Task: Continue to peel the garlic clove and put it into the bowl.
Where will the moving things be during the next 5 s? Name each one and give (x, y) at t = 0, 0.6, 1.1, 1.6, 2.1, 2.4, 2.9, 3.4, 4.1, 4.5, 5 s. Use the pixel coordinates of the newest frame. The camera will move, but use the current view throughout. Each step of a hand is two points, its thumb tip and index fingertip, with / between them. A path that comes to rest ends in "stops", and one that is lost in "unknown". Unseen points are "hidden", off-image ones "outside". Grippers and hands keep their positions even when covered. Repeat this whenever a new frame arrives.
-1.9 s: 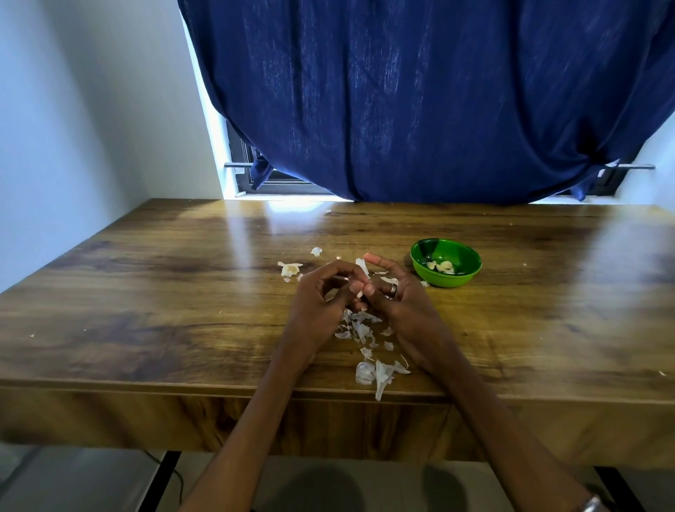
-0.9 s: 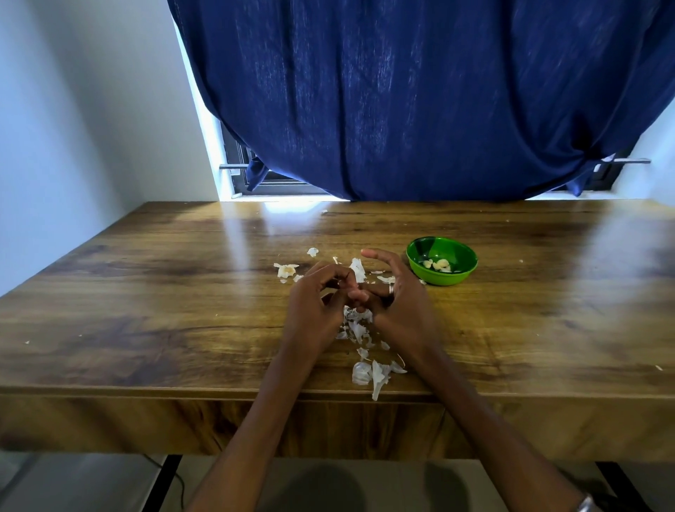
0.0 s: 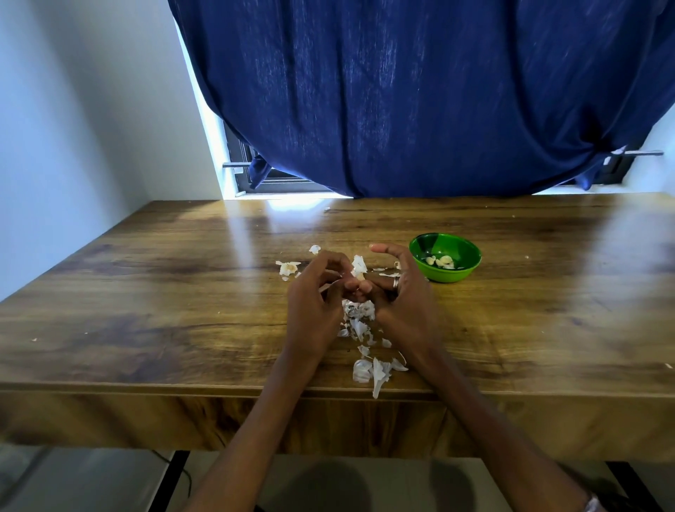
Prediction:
left hand: (341, 281)/(348, 270) (347, 284)/(351, 279) (344, 291)/(353, 290) (339, 302)/(355, 297) (335, 289)/(350, 285) (338, 277)/(343, 274) (344, 276)/(343, 266) (348, 279)/(344, 266) (351, 282)/(357, 282) (347, 279)/(360, 279) (349, 275)/(359, 275)
right hand: (360, 288)/(372, 250) (354, 289)/(366, 250) (362, 302)/(357, 258) (361, 313)/(356, 274) (353, 292)/(367, 247) (347, 289)/(369, 242) (351, 285)/(370, 249) (357, 286)/(373, 247) (357, 285)/(371, 248) (356, 282)/(373, 246) (359, 280)/(379, 246)

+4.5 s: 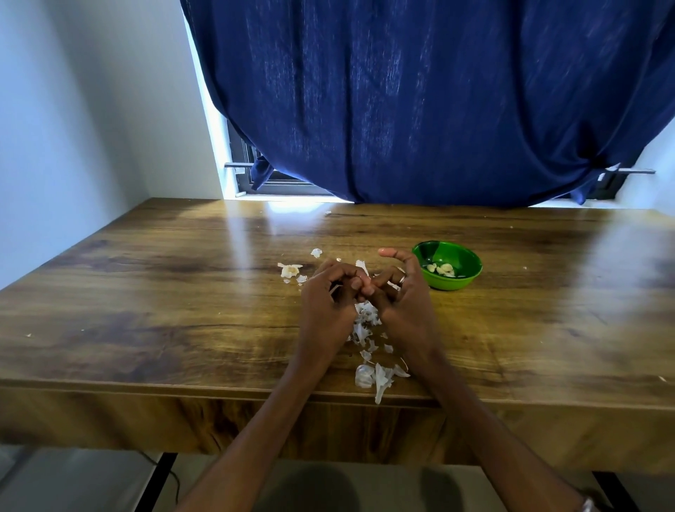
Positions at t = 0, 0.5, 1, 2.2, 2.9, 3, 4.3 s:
garlic clove: (366, 285) (364, 283) (357, 280) (359, 270) (357, 278) (358, 277) (351, 274)
left hand: (351, 284)/(364, 284) (353, 280)/(363, 281) (345, 282)/(358, 285) (353, 275)/(353, 264) (355, 281)/(356, 274) (355, 278)/(355, 273) (350, 275)/(347, 267)
right hand: (360, 287)/(378, 252) (363, 286)/(384, 252) (363, 283)/(378, 259) (363, 272)/(391, 239) (360, 283)/(382, 249) (361, 282)/(384, 248) (351, 277)/(383, 241)

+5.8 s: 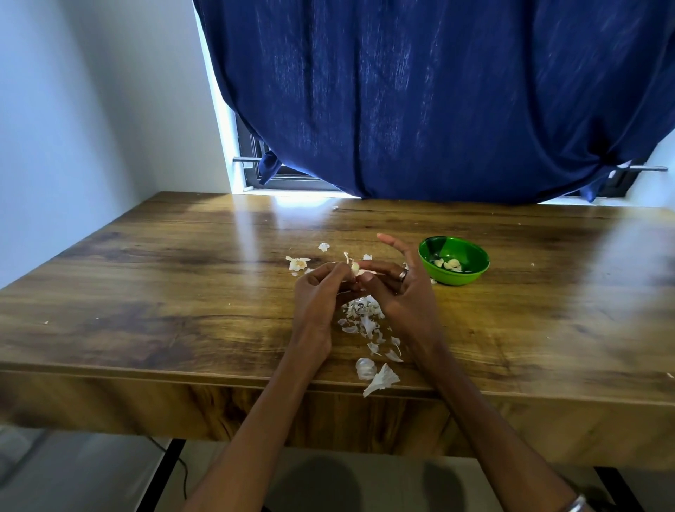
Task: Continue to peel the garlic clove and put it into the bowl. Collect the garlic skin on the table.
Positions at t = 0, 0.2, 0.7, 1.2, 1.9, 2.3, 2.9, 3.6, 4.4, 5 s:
garlic clove: (354, 268) (358, 270) (363, 271) (374, 263) hidden hidden hidden hidden hidden hidden
pile of papery garlic skins: (362, 316) (362, 316) (362, 316) (362, 316) (362, 316) (362, 316) (362, 316) (362, 316) (377, 304) (362, 300)
left hand: (352, 271)/(361, 276) (353, 270)/(363, 276) (342, 269)/(348, 268) (344, 257)/(344, 264) (330, 265)/(325, 254) (310, 265)/(317, 252) (304, 272)/(314, 260) (298, 275)/(299, 261) stops
right hand: (362, 276)/(380, 237) (359, 277)/(367, 245) (367, 275)/(365, 260) (378, 270)/(387, 248) (462, 255)/(458, 223) (418, 283)/(413, 269) (356, 360)/(361, 346) (482, 351)/(486, 327) (415, 298)/(422, 281) (379, 289)/(391, 272)

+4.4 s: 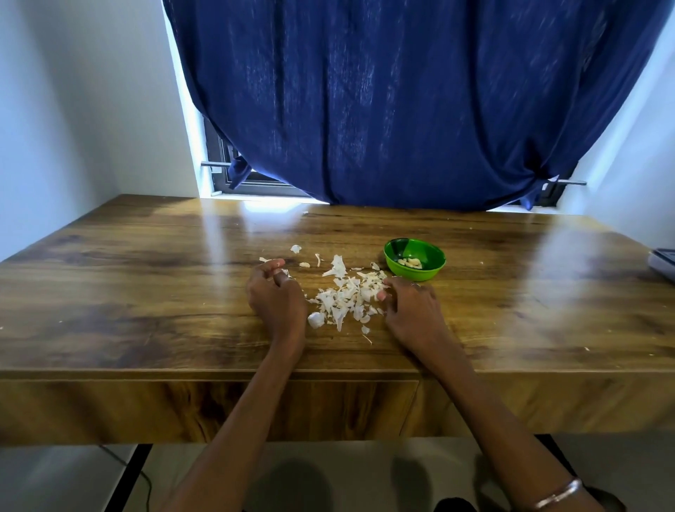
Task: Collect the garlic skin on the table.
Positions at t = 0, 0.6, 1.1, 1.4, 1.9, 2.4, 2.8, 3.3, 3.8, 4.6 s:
pile of papery garlic skins: (349, 296) (336, 295) (334, 298) (327, 301) (340, 299) (341, 295) (340, 296) (340, 297) (330, 295) (320, 283)
left hand: (276, 274)/(280, 261) (274, 274)/(275, 260) (280, 240)/(266, 245) (311, 232)/(318, 252) (315, 229)/(323, 235) (267, 216)/(288, 233) (266, 220)/(295, 234) (294, 218)/(321, 235) (271, 228)/(301, 244) (247, 241)/(298, 246)
right hand: (382, 293)/(388, 278) (350, 285)/(360, 270) (340, 263)/(362, 254) (326, 258)/(331, 251) (336, 245)/(350, 248) (345, 257)/(337, 245) (321, 237)/(322, 248) (354, 239)/(338, 253) (309, 315)/(349, 258) (293, 295)/(323, 231)

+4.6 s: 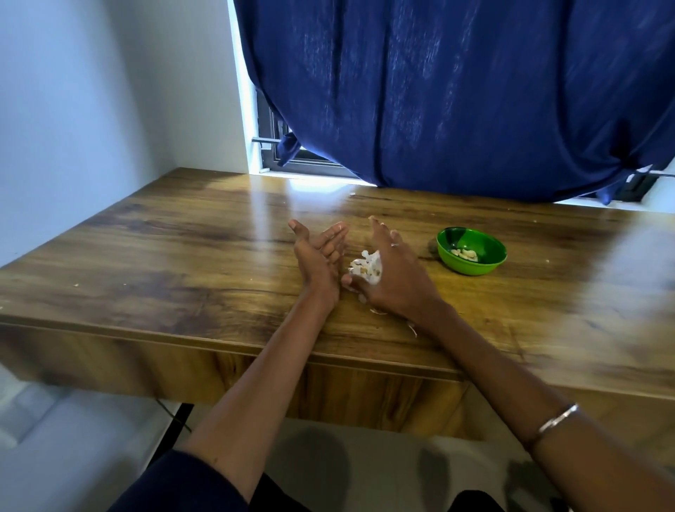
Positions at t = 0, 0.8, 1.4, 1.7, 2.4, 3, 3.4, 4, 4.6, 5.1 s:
pile of papery garlic skins: (367, 269) (375, 278) (374, 280) (369, 273) (369, 281) (383, 260) (338, 237) (335, 252) (336, 251) (317, 247)
left hand: (296, 221)/(346, 229) (302, 221)/(351, 231) (307, 221)/(351, 232) (303, 223)/(347, 231) (297, 226)/(344, 230) (279, 240)/(326, 222) (314, 247)/(336, 220) (314, 247)/(334, 224) (318, 244)/(337, 222) (303, 239)/(316, 219)
right hand: (339, 279)/(374, 215) (392, 273)/(396, 249) (396, 328)/(398, 281) (360, 281)/(372, 242) (360, 301)/(345, 259) (372, 269)/(370, 256) (332, 234)/(332, 222) (317, 239)/(313, 233) (326, 225)/(325, 219) (362, 237)/(358, 227)

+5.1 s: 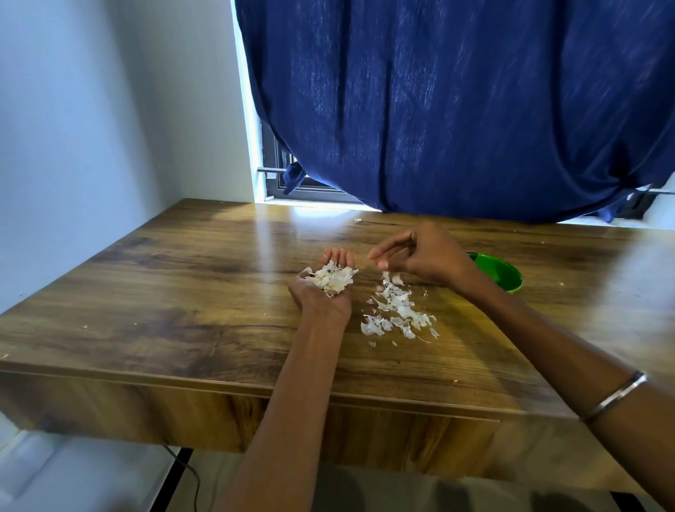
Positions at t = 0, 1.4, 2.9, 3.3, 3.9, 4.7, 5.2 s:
pile of papery garlic skins: (330, 278) (326, 282) (342, 283) (340, 279) (338, 273) (290, 253) (302, 263)
right hand: (377, 267)/(373, 257) (343, 329)/(346, 297) (327, 262)/(329, 246) (338, 250)/(329, 243) (382, 236)/(378, 224) (285, 344)/(281, 333) (364, 283)/(367, 284)

